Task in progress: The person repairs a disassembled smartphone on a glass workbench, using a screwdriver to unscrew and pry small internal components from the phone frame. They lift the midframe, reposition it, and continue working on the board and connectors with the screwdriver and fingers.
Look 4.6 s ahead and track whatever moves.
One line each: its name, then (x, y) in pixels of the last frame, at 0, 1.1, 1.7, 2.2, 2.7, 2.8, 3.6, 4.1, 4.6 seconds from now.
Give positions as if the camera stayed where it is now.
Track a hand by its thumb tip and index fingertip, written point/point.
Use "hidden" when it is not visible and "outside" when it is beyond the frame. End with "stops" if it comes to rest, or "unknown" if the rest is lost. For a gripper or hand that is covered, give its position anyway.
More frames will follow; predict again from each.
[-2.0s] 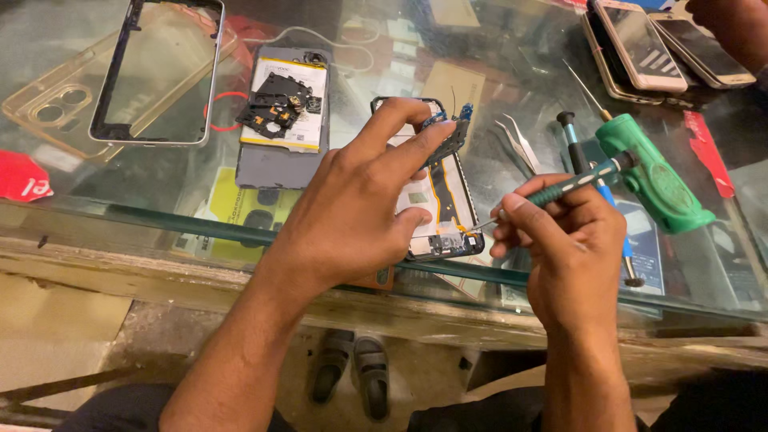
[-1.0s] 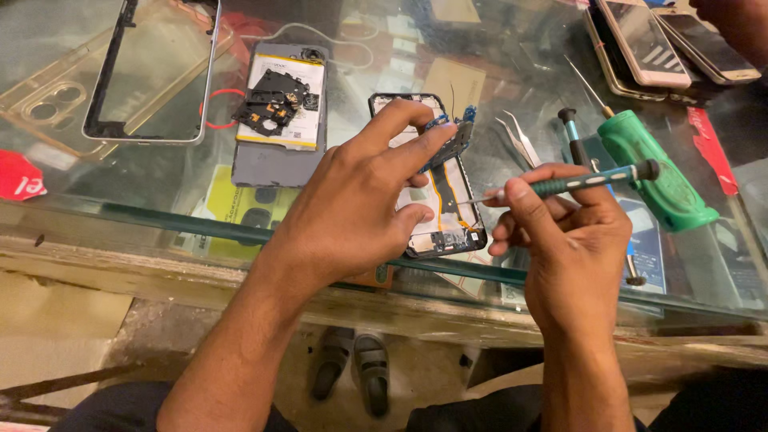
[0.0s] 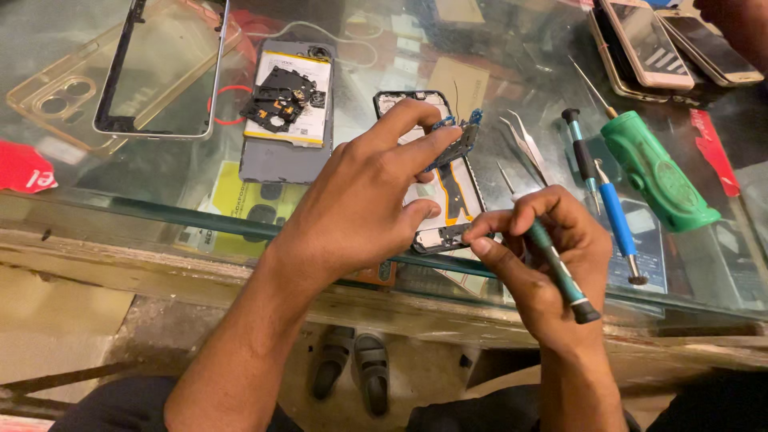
green precision screwdriver: (548, 252) (618, 302) (587, 383) (607, 382) (626, 388) (623, 387) (565, 379) (585, 324) (540, 257)
blue circuit board: (455, 142) (431, 123) (432, 126) (431, 126) (439, 142) (443, 147) (437, 148) (431, 161) (414, 128)
phone midframe with orange flex cable: (434, 175) (436, 171) (436, 171) (436, 171) (436, 171) (436, 171) (436, 171) (436, 171) (449, 163)
small translucent white sticker: hidden hidden hidden hidden (553, 347) (564, 334) (466, 305) stops
left hand: (426, 210)/(456, 136) (424, 162)/(434, 101) (416, 160)/(429, 107) (420, 162)/(429, 108) (413, 169)/(433, 120) (412, 172)/(437, 121) (398, 163)/(412, 117) (389, 164)/(404, 170) (384, 137)/(377, 95)
right hand: (480, 243)/(518, 228) (542, 313)/(589, 303) (556, 350)/(569, 354) (567, 347)/(586, 353) (546, 361)/(611, 359) (549, 367)/(607, 364) (514, 356)/(541, 364) (523, 282)/(555, 283) (482, 239)/(510, 235)

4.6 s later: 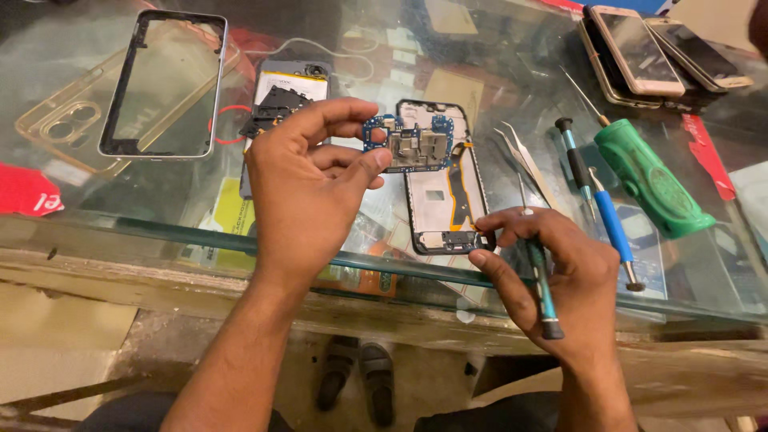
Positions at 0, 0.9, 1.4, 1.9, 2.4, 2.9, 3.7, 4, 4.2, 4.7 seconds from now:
green precision screwdriver: (538, 266) (537, 268) (531, 266) (585, 269) (573, 307) (565, 306) (550, 283) (547, 278) (546, 276) (570, 260)
blue circuit board: (409, 143) (369, 138) (360, 147) stops
small black square component: hidden hidden hidden (482, 236) (482, 236) (482, 236) (482, 236) (482, 237) (485, 239) (508, 217)
left hand: (381, 152)/(373, 112) (363, 158)/(347, 86) (367, 152)/(373, 128) (448, 258)/(438, 230) (450, 251)/(446, 227) (449, 249)/(447, 226) (448, 252)/(443, 232) stops
right hand: (480, 250)/(507, 245) (478, 253)/(506, 251) (479, 248)/(494, 246) (545, 250)/(541, 233) (525, 272)/(546, 273) (521, 266)/(538, 265) (492, 253)/(511, 239) (493, 245)/(502, 233) (492, 247)/(502, 233) (519, 223)/(532, 213)

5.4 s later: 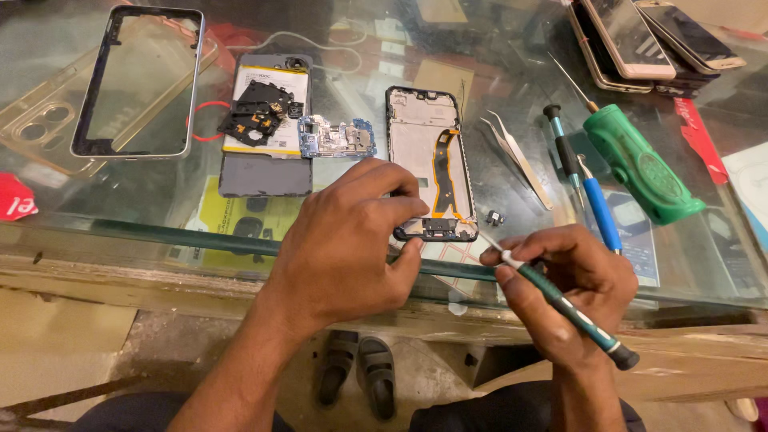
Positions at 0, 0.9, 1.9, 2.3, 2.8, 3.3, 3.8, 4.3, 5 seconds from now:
green precision screwdriver: (554, 296) (532, 294) (540, 295) (538, 294) (516, 303) (520, 297) (568, 297) (502, 303) (470, 305)
left hand: (411, 242)/(418, 218) (415, 246)/(424, 223) (414, 245)/(424, 223) (414, 247)/(427, 219) (415, 243)/(431, 217) (415, 242)/(430, 220) (396, 248)/(431, 220) (414, 239)/(420, 197) (403, 231)/(419, 213)
right hand: (509, 264)/(519, 254) (487, 261)/(502, 255) (494, 261)/(512, 260) (489, 260)/(507, 256) (475, 259)/(494, 260) (474, 250)/(496, 252) (517, 258)/(529, 264) (455, 258)/(477, 255) (434, 253)/(447, 259)

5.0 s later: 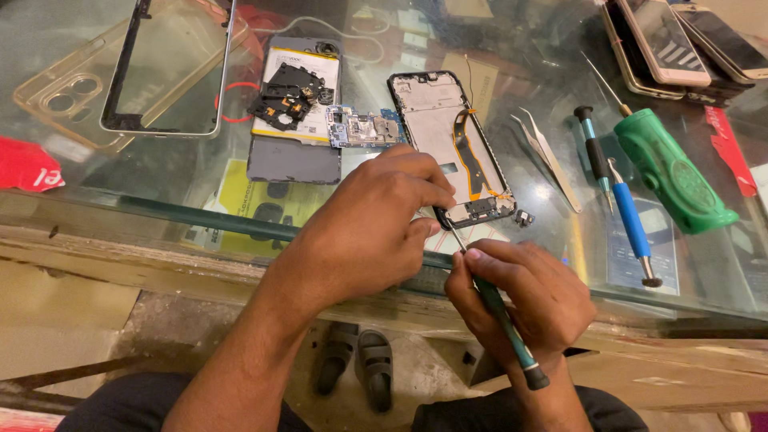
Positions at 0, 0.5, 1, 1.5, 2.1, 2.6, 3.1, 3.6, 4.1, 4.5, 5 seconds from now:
green precision screwdriver: (494, 305) (525, 313) (514, 307) (491, 315) (576, 271) (539, 294) (518, 295) (490, 307) (548, 259) (497, 305) (478, 309)
phone midframe with orange flex cable: (450, 150) (452, 154) (453, 154) (431, 147) (435, 144) (452, 147) stops
left hand: (428, 226)/(445, 208) (431, 223)/(449, 202) (436, 234)/(451, 211) (445, 232)/(451, 214) (453, 237)/(447, 207) (435, 222)/(442, 200) (437, 224)/(442, 204) (433, 222)/(439, 201) (440, 231)/(444, 202) (439, 229)/(442, 203) (448, 222)/(440, 206)
right hand: (459, 250)/(474, 256) (482, 262)/(503, 265) (469, 255)/(489, 259) (464, 254)/(479, 267) (523, 236)/(542, 221) (501, 262)/(520, 256) (485, 258)/(503, 249) (467, 262)/(479, 257) (507, 246)/(511, 220) (474, 273)/(484, 252) (464, 264)/(472, 258)

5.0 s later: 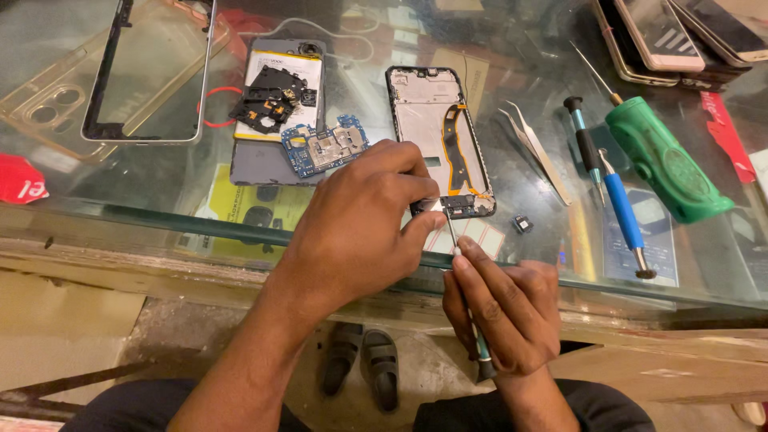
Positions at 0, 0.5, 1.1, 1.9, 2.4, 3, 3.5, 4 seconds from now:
green precision screwdriver: (469, 306) (500, 308) (527, 284) (500, 316) (552, 112) (515, 130) (509, 132) (500, 138)
left hand: (435, 220)/(428, 204) (434, 218)/(426, 210) (428, 224)/(429, 204) (427, 225)/(426, 203) (413, 241)/(427, 196) (435, 232)/(431, 205) stops
right hand: (455, 261)/(461, 255) (475, 269)/(485, 253) (480, 262)/(488, 232) (463, 291)/(466, 261) (525, 137)/(674, 50) (474, 158)/(591, 53) (479, 165)/(586, 66) (457, 173)/(567, 55)

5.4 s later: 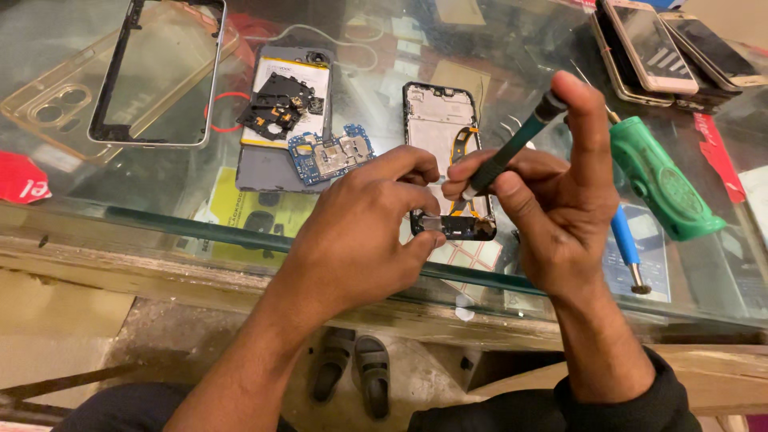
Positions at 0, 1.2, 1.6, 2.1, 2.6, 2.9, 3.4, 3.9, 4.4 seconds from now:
right hand: (492, 187)/(568, 81) (484, 198)/(580, 87) (463, 190)/(585, 66) (460, 186)/(579, 76) (478, 182)/(585, 73) (466, 182)/(585, 68) (465, 188)/(589, 69) (469, 184)/(587, 71) (474, 191)/(578, 81)

